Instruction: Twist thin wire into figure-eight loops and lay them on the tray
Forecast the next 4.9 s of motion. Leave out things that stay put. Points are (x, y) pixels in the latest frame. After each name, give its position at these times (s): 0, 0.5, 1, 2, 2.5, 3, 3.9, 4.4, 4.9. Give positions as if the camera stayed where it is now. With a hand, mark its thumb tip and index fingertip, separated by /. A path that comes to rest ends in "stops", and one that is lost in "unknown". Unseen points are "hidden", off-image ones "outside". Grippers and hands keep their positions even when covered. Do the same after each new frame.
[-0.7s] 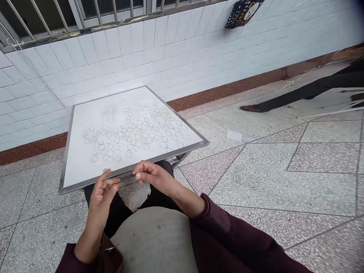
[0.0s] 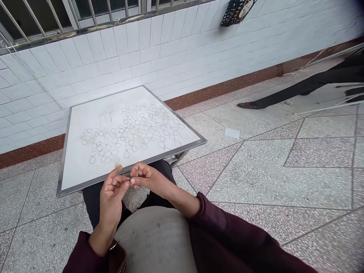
thin twisted wire loop: (129, 179) (129, 178) (126, 178) (123, 175) (121, 175) (120, 174) (118, 173) (117, 177) (119, 177)
left hand: (128, 181)/(121, 166) (127, 180)/(120, 166) (123, 178)/(116, 167) (121, 174)/(113, 166) (118, 174)/(108, 163) (118, 174)/(107, 163) (116, 175)/(106, 165) (114, 177)/(104, 166) (119, 178)/(107, 166)
right hand: (130, 180)/(132, 176) (131, 175)/(132, 177) (127, 183)/(129, 184) (129, 180)/(124, 183) (128, 180)/(123, 180) (125, 182)/(124, 182) (126, 181)/(123, 182) (124, 189)/(123, 182) (127, 184)/(122, 184)

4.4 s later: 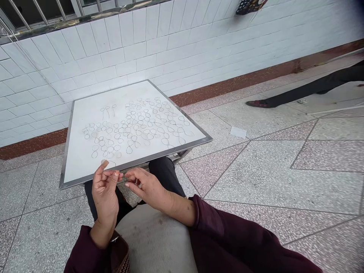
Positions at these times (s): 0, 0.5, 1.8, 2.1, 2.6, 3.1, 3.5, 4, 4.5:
right hand: (126, 184)/(125, 177) (129, 180)/(124, 179) (129, 175)/(125, 183) (132, 173)/(126, 180) (128, 182)/(125, 185) (129, 181)/(128, 186) (128, 176)/(130, 181) (129, 176)/(129, 185) (129, 178)/(127, 178)

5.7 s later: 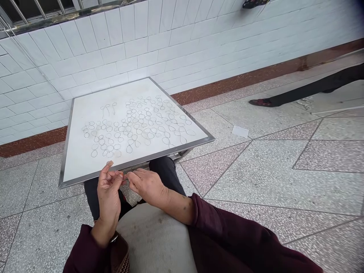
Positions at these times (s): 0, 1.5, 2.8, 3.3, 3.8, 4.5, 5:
left hand: (121, 172)/(111, 161) (119, 178)/(113, 166) (123, 177)/(116, 166) (118, 178)/(111, 167) (110, 180)/(101, 168) (107, 175)/(102, 158) (122, 173)/(117, 162)
right hand: (130, 178)/(131, 183) (135, 178)/(134, 182) (136, 177)/(132, 179) (144, 173)/(138, 175) (150, 171)/(145, 169) (136, 179)/(137, 183) (132, 182)/(135, 188)

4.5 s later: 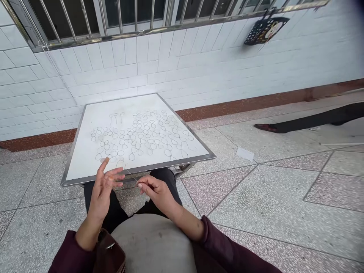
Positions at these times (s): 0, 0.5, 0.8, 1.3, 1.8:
left hand: (112, 174)/(108, 159) (125, 175)/(120, 165) (128, 178)/(121, 164) (133, 182)/(127, 167) (131, 184)/(126, 169)
right hand: (137, 183)/(137, 187) (134, 185)/(134, 192) (139, 176)/(134, 176) (128, 174)/(129, 176) (131, 168)/(133, 171)

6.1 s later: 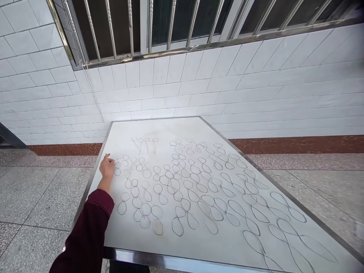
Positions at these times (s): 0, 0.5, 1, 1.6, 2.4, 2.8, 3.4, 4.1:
thin figure-eight wire loop: (115, 162) (111, 162) (126, 196) outside outside outside outside outside
left hand: (114, 158)/(110, 155) (109, 160)/(107, 153) (122, 188)/(116, 172) outside/(145, 263) outside outside outside outside

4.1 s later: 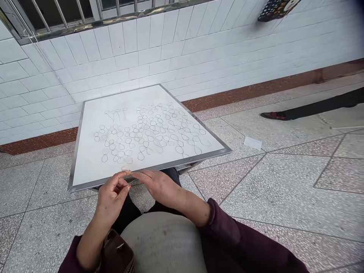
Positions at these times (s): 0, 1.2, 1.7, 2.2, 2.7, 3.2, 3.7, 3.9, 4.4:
thin figure-eight wire loop: (130, 183) (135, 174) (133, 175) (134, 177) (136, 162) (133, 158) (125, 158) (111, 151) (123, 143)
left hand: (129, 185)/(130, 172) (131, 171)/(125, 164) (131, 172)/(126, 164) (132, 173)/(129, 165) (135, 159)/(130, 151) (131, 153)/(124, 145) (120, 151)/(115, 149) (108, 147)/(99, 142) (118, 137)/(108, 133)
right hand: (148, 181)/(130, 176) (141, 169)/(138, 174) (138, 175)/(135, 181) (137, 180)/(132, 182) (140, 167)/(136, 171) (135, 163)/(132, 164) (138, 170)/(134, 171) (143, 171)/(141, 175) (127, 147)/(129, 149)

